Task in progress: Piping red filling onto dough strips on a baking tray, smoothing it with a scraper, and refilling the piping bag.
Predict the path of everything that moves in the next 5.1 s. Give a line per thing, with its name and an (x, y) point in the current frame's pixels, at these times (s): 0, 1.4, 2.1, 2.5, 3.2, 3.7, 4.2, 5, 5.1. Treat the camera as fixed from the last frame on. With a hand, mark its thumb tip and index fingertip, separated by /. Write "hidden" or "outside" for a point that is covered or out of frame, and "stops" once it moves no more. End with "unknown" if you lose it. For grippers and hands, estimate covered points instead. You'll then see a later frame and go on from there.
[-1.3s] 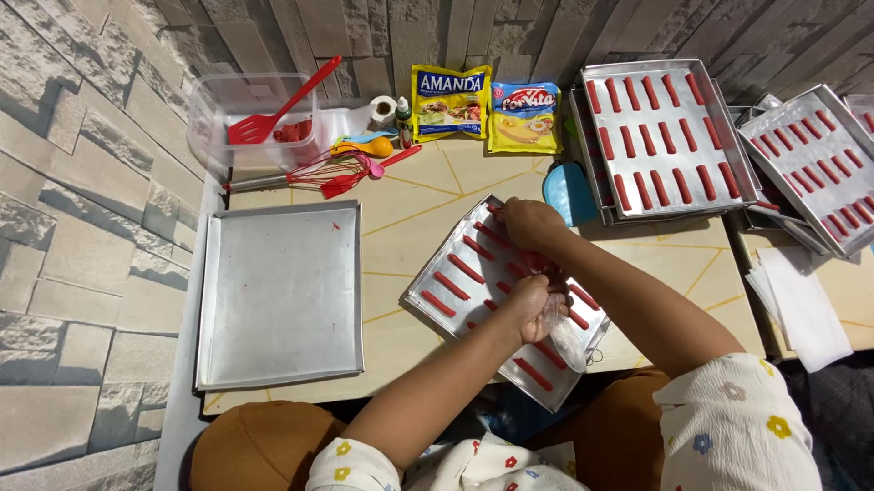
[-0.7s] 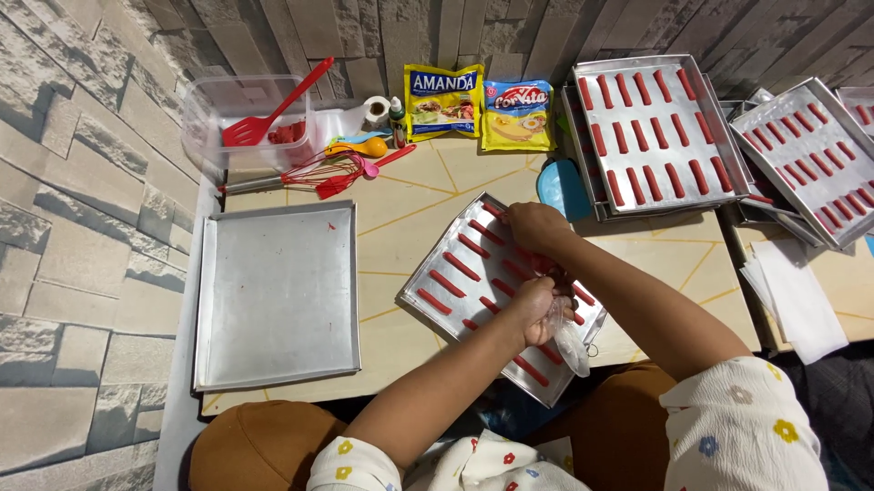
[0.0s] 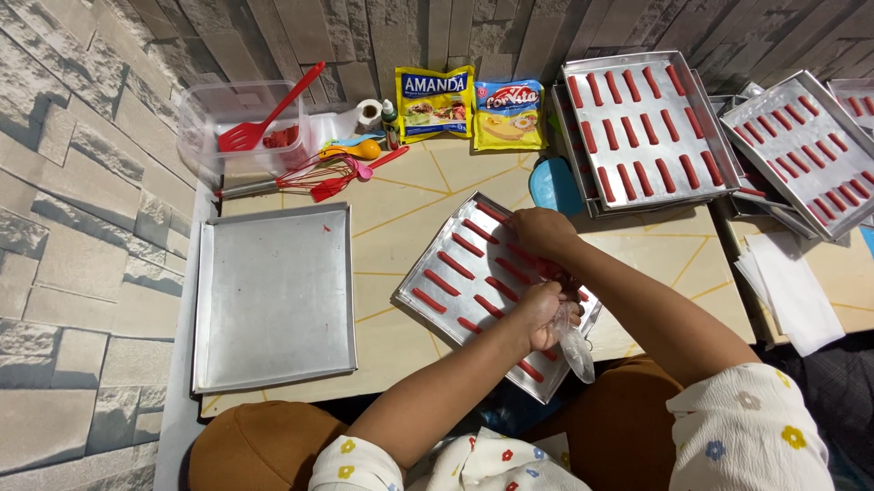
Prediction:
piping bag with red filling: (556, 280) (497, 282) (259, 257) (280, 268) (300, 276) stops
metal baking tray with red strips: (497, 296) (497, 296) (497, 296) (497, 296) (501, 296) (461, 278) (465, 276) (459, 286) (458, 288)
blue plastic scraper: (554, 185) (554, 185) (554, 185) (554, 185) (554, 185) (556, 182) (560, 184) (481, 242) (480, 243)
left hand: (564, 290)/(557, 292) (491, 299)/(492, 301) (252, 258)/(261, 264) (278, 277)/(262, 273) (408, 302)/(385, 271) (392, 274)/(365, 246) (392, 283)/(369, 247) (381, 280)/(373, 245) (379, 280)/(372, 245)
right hand: (518, 227)/(521, 232) (486, 252)/(494, 205) (544, 266)/(542, 243) (548, 267)/(546, 244) (563, 263)/(566, 260) (546, 224)/(552, 193) (548, 212)/(552, 178) (509, 240)/(492, 226) (508, 240)/(494, 230)

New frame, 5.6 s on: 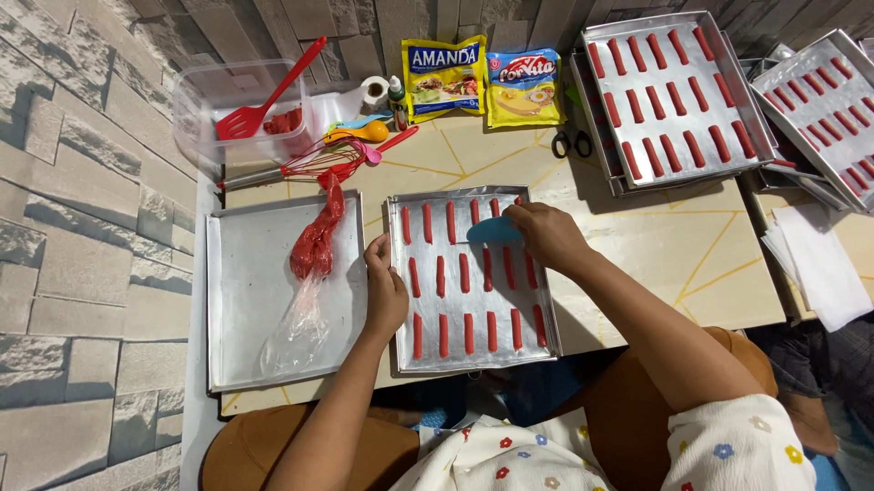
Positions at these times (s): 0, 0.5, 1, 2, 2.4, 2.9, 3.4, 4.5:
metal baking tray with red strips: (472, 278) (473, 279) (472, 280) (473, 280) (473, 280) (478, 284) (485, 283) (508, 290)
blue plastic scraper: (494, 232) (491, 232) (498, 221) (502, 210) (489, 232) (472, 242) (471, 240) (455, 249)
left hand: (391, 272)/(384, 236) (391, 272)/(384, 238) (390, 270)/(383, 238) (391, 270)/(383, 239) (391, 269)/(383, 238) (396, 277)/(390, 244) (401, 280)/(393, 247) (426, 288)/(413, 253)
right hand: (521, 222)/(506, 210) (516, 224)/(502, 214) (527, 217)/(514, 203) (524, 208)/(519, 198) (511, 227)/(501, 214) (496, 231)/(484, 226) (497, 231)/(485, 224) (482, 241)/(472, 238)

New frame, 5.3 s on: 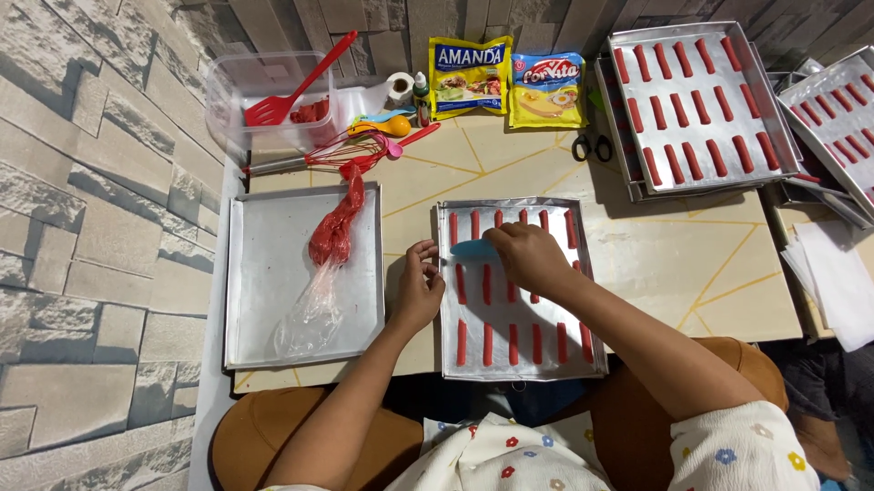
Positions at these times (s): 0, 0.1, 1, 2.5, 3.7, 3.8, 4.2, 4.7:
metal baking tray with red strips: (519, 286) (519, 287) (493, 273) (488, 266) (486, 253) stops
blue plastic scraper: (475, 251) (473, 255) (485, 240) (505, 229) (517, 261) (517, 257) (515, 254) (484, 268)
left hand: (438, 278)/(430, 243) (439, 277)/(430, 242) (412, 267)/(416, 241) (410, 265)/(407, 239) (410, 257)/(404, 235) (410, 258)/(405, 235) (411, 259)/(406, 237) (416, 272)/(410, 244)
right hand: (501, 241)/(489, 240) (496, 243)/(482, 243) (513, 234)/(500, 233) (532, 224)/(515, 220) (541, 253)/(525, 240) (541, 250)/(526, 234) (541, 248)/(528, 233) (508, 263)/(498, 255)

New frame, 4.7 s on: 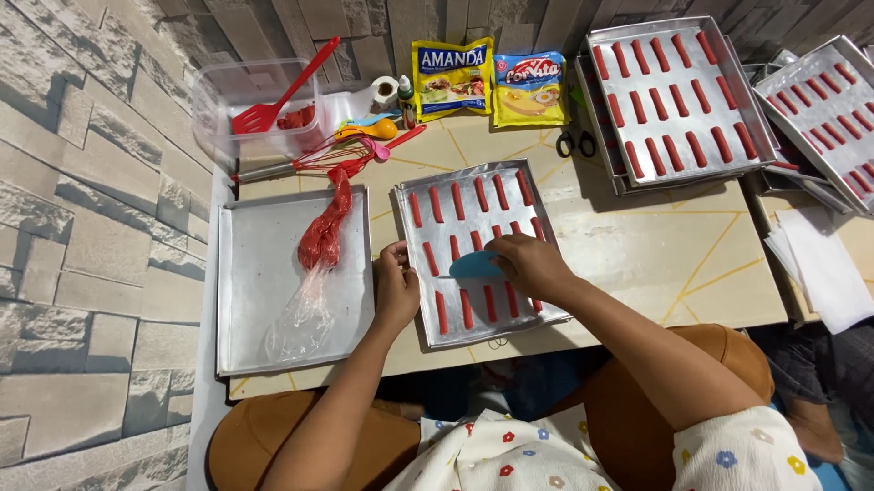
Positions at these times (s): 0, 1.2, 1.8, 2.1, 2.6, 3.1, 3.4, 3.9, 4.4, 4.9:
blue plastic scraper: (477, 266) (481, 240) (532, 210) (525, 214) (527, 209) (525, 197) (525, 197) (544, 218) (544, 227) (542, 201)
right hand: (500, 259)/(490, 252) (502, 246)/(499, 235) (545, 217)/(553, 205) (539, 219)/(546, 213) (541, 216)/(545, 208) (536, 207)/(542, 204) (538, 208)/(542, 207) (561, 232)/(569, 229) (559, 245)/(560, 240) (562, 214)/(565, 202)

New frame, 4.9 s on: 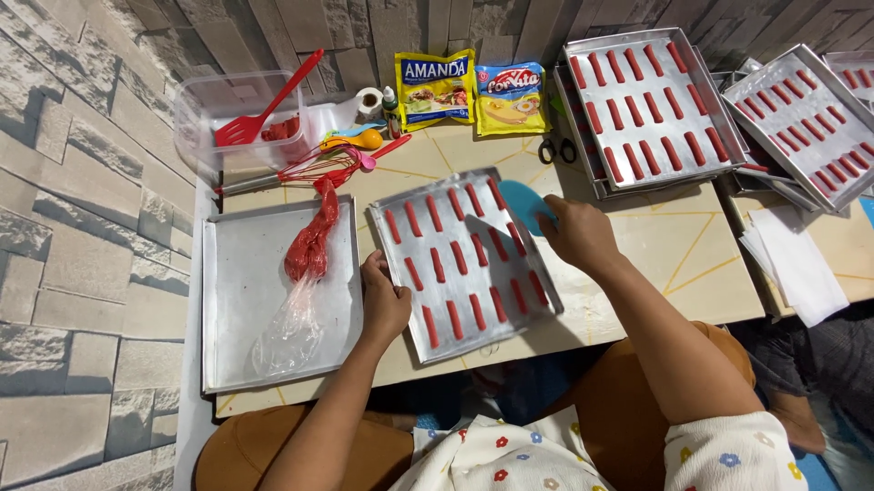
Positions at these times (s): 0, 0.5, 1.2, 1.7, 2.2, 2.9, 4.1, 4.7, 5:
metal baking tray with red strips: (464, 263) (480, 273) (483, 274) (477, 266) (459, 247) (459, 244) (463, 252) (481, 276) (480, 276)
blue plastic scraper: (524, 206) (517, 200) (508, 204) (501, 224) (512, 230) (507, 255) (490, 224) (488, 206) (486, 207)
left hand: (399, 292)/(378, 254) (414, 304)/(390, 262) (417, 304)/(397, 262) (416, 303)/(395, 264) (400, 289)/(377, 253) (399, 287)/(376, 251) (406, 294)/(379, 255) (424, 316)/(394, 271) (425, 316)/(405, 272)
right hand: (544, 219)/(547, 206) (528, 212)/(534, 209) (517, 214)/(526, 216) (513, 239)/(520, 241) (522, 238)/(535, 245) (521, 262)/(535, 267) (502, 227)/(509, 225) (502, 212)/(514, 216) (499, 210)/(509, 218)

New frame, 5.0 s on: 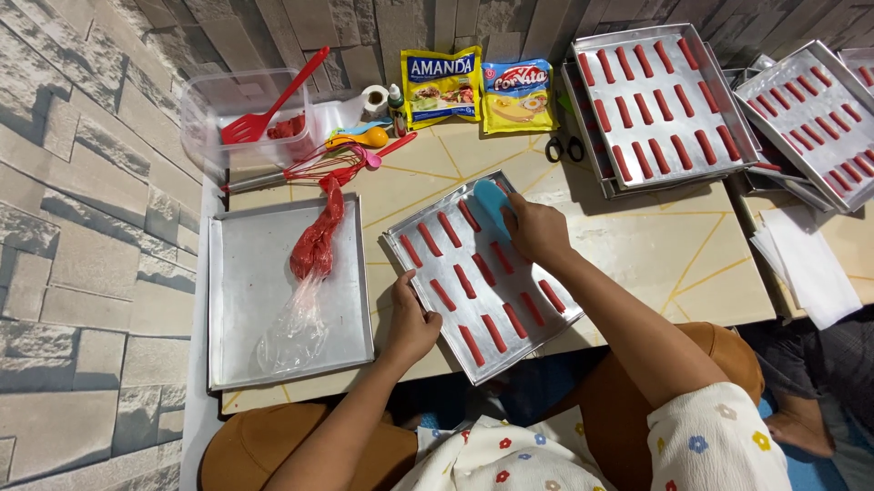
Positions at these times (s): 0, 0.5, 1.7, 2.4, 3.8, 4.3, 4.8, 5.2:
metal baking tray with red strips: (485, 276) (485, 276) (476, 257) (465, 241) (465, 241) (466, 241) stops
blue plastic scraper: (493, 206) (488, 209) (492, 231) (494, 257) (510, 246) (492, 241) (471, 231) (469, 229)
left hand: (430, 315)/(410, 270) (430, 313)/(410, 270) (420, 298)/(398, 259) (407, 285)/(386, 249) (408, 284)/(388, 249) (410, 285)/(388, 250) (418, 288)/(392, 254) (418, 288)/(393, 254)
right hand: (505, 210)/(515, 218) (500, 220)/(510, 225) (505, 246)/(509, 240) (511, 266)/(517, 262) (524, 258)/(535, 259) (504, 252)/(512, 247) (484, 243)/(488, 245) (485, 241)/(490, 244)

